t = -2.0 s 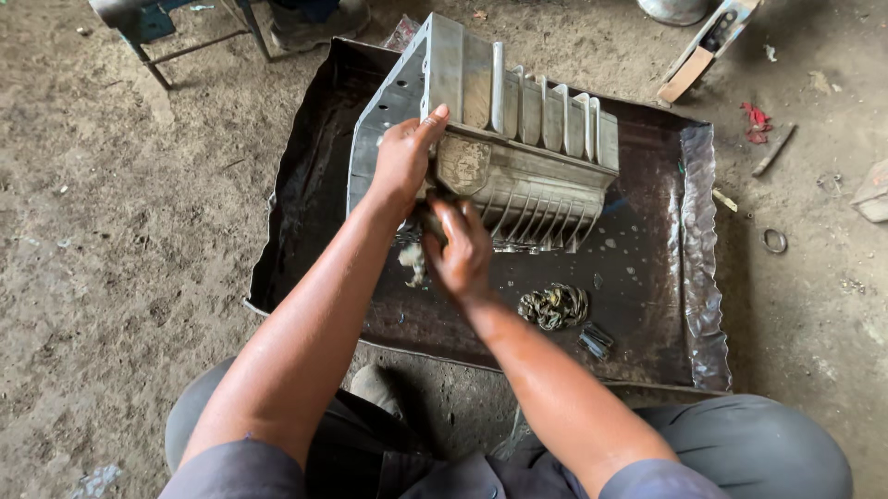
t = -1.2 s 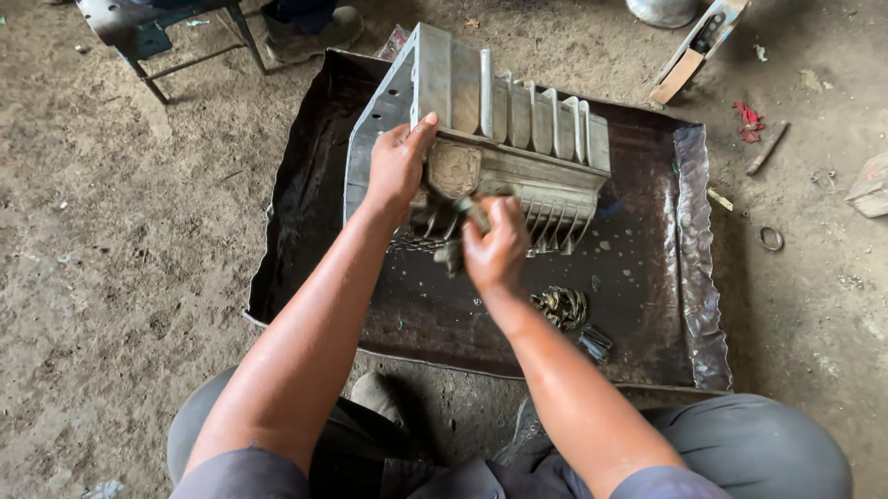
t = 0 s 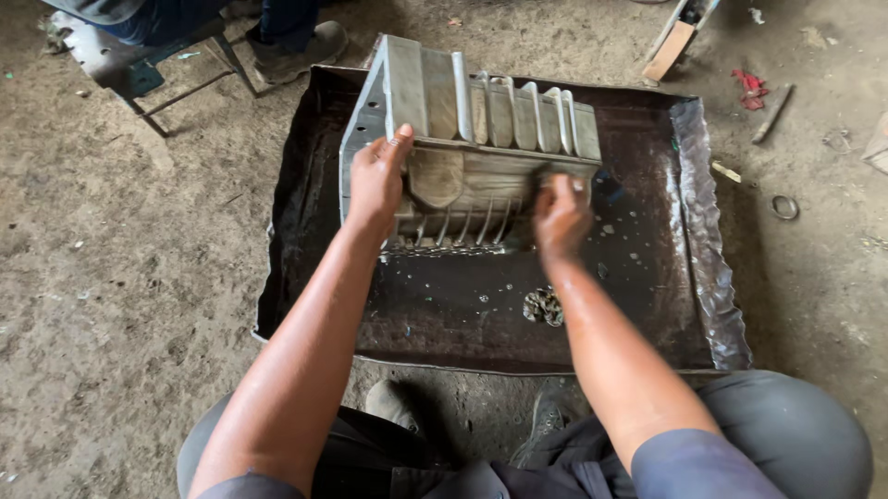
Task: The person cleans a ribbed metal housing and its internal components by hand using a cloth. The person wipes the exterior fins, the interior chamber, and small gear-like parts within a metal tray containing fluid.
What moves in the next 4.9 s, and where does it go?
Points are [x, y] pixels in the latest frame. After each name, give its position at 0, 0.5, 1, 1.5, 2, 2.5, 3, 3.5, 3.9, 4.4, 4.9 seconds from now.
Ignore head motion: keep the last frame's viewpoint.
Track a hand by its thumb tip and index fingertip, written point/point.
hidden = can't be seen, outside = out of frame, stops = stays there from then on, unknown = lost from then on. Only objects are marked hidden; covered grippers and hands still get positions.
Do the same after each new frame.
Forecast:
dirty olive wiping cloth: [538, 197] [552, 159] [515, 197] [588, 199] [485, 179] [544, 205] [513, 203] [532, 199] [453, 196] [485, 233] [462, 208]
left hand: [405, 128]/[410, 141] [403, 125]/[412, 146] [402, 126]/[410, 134] [399, 127]/[410, 142] [402, 129]/[412, 146] [404, 126]/[413, 144] [395, 121]/[405, 143] [398, 119]/[400, 154] [397, 120]/[407, 144] [396, 119]/[397, 155] [396, 117]/[398, 154]
right hand: [549, 187]/[552, 183] [584, 148]/[583, 139] [516, 182]/[521, 181] [598, 180]/[590, 186] [473, 192]/[478, 186] [560, 199]/[559, 193] [513, 216]/[524, 209] [497, 222]/[521, 200] [441, 222]/[442, 188] [477, 236]/[488, 224] [449, 228]/[469, 204]

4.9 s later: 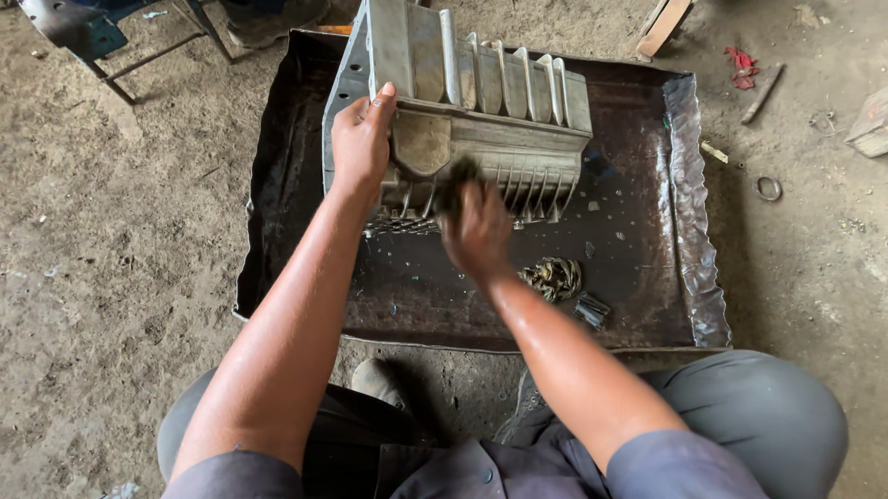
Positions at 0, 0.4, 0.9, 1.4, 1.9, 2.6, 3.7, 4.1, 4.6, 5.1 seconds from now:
dirty olive wiping cloth: [458, 183] [477, 156] [462, 202] [453, 221] [439, 220] [434, 228] [416, 196] [405, 203] [395, 208] [396, 222]
right hand: [444, 204]/[466, 179] [470, 177]/[484, 153] [455, 202]/[470, 187] [448, 214]/[456, 204] [432, 236]/[440, 210] [434, 223]/[444, 203] [421, 210]/[429, 189] [406, 211]/[411, 192] [392, 224]/[394, 210] [398, 236]/[398, 215]

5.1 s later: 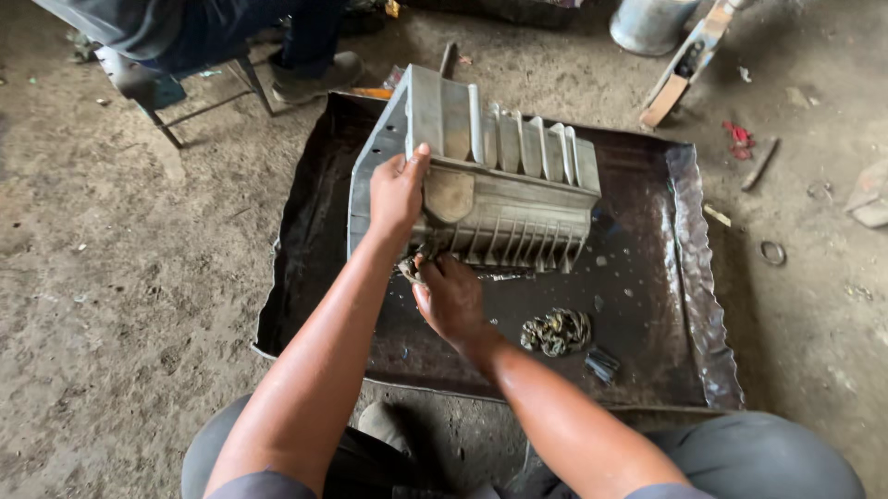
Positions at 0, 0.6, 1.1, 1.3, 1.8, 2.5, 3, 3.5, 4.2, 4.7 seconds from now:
ribbed metal housing: [472, 175] [474, 175] [473, 179] [473, 181] [473, 179] [477, 178] [483, 182] [477, 181] [488, 167] [461, 197]
dirty olive wiping cloth: [415, 262] [415, 251] [413, 265] [417, 251] [408, 267] [548, 179] [491, 214] [576, 232] [583, 237] [576, 233]
left hand: [424, 148]/[417, 183] [424, 149]/[420, 183] [424, 150]/[416, 183] [426, 154]/[420, 185] [414, 151]/[411, 184] [410, 154]/[406, 189] [411, 157]/[407, 192] [410, 160]/[409, 190] [424, 201]/[406, 196] [460, 246]/[444, 237]
right hand: [416, 275]/[417, 256] [412, 263]/[415, 246] [414, 273]/[415, 248] [411, 266]/[412, 246] [411, 281]/[410, 254] [539, 201]/[547, 170] [491, 230]/[491, 208] [582, 229]/[589, 219] [592, 224]/[591, 219] [586, 227]/[584, 221]

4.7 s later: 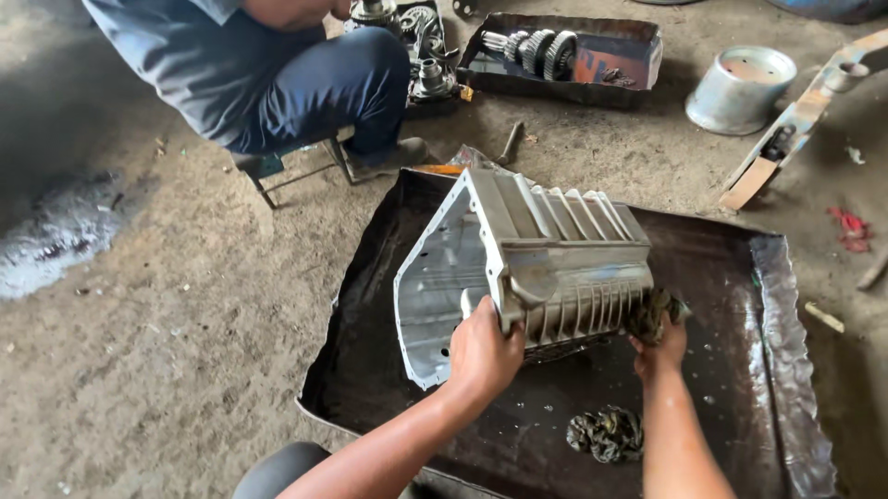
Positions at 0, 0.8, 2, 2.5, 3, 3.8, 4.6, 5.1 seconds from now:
dirty olive wiping cloth: [652, 313] [652, 325] [656, 315] [633, 354] [663, 305] [658, 346] stops
left hand: [517, 324]/[502, 314] [507, 338]/[490, 305] [517, 326]/[500, 296] [519, 313]/[507, 296] [515, 323]/[510, 305] [486, 300]/[490, 284] [482, 270]/[460, 268] [484, 279]/[464, 273]
right hand: [664, 308]/[662, 301] [657, 320]/[655, 313] [647, 308]/[664, 306] [656, 347]/[637, 336] [652, 306]/[648, 299] [653, 331]/[662, 341] [645, 332]/[665, 337] [653, 327]/[652, 339]

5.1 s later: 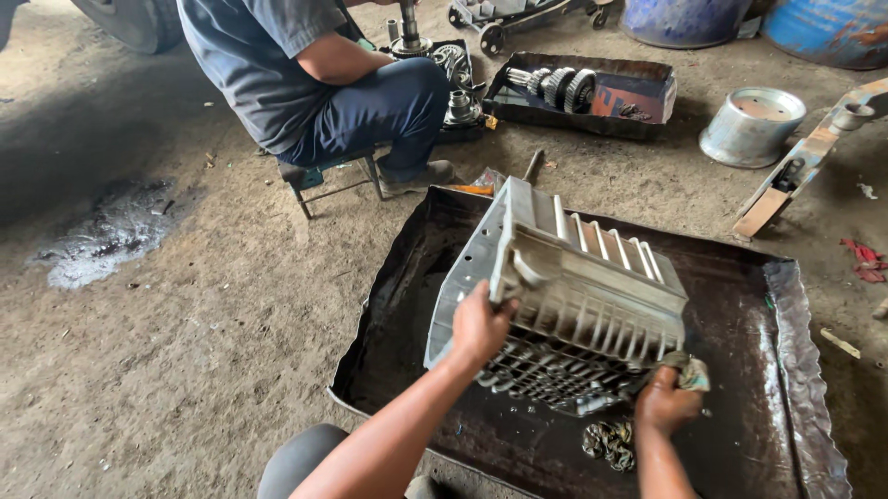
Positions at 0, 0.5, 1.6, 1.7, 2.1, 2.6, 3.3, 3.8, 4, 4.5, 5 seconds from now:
ribbed metal housing: [558, 299] [561, 314] [564, 310] [563, 304] [574, 299] [575, 289] [577, 287] [561, 290] [558, 290] [554, 282] [551, 288]
dirty olive wiping cloth: [683, 371] [704, 370] [701, 378] [699, 389] [669, 399] [691, 396] [699, 404] [609, 283] [574, 292] [576, 269] [562, 295]
left hand: [515, 300]/[496, 294] [544, 336]/[529, 336] [531, 303]/[520, 293] [521, 297]/[513, 294] [527, 307]/[522, 296] [517, 297]/[513, 290] [520, 284]/[513, 279] [526, 277]/[520, 273] [525, 278]/[520, 273] [535, 280]/[522, 274] [527, 276]/[521, 272]
right hand: [675, 356]/[674, 368] [692, 360]/[700, 363] [709, 367]/[713, 368] [708, 376]/[713, 379] [664, 399]/[675, 392] [693, 396]/[694, 387] [699, 391]/[703, 388] [614, 301]/[626, 282] [564, 314]/[573, 296] [569, 297]/[571, 273] [559, 300]/[564, 284]

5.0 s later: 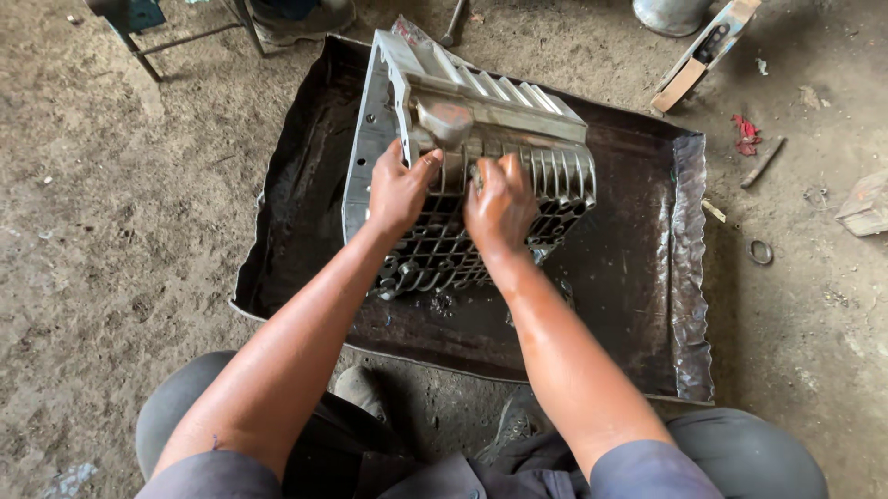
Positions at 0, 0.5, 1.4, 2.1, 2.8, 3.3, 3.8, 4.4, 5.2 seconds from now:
dirty olive wiping cloth: [477, 175] [473, 205] [486, 195] [481, 200] [475, 205] [463, 209] [472, 209] [452, 193] [443, 200]
left hand: [438, 151]/[430, 147] [435, 154]/[426, 151] [449, 170]/[436, 162] [434, 151]/[427, 145] [438, 154]/[428, 149] [432, 154]/[424, 153] [440, 163]/[429, 157] [428, 154]/[421, 151] [423, 146]/[428, 158]
right hand: [473, 180]/[480, 161] [471, 216]/[473, 185] [478, 212]/[486, 185] [478, 210]/[480, 185] [474, 211]/[476, 185] [464, 215]/[462, 185] [476, 216]/[470, 189] [450, 201]/[453, 178] [449, 212]/[446, 188]

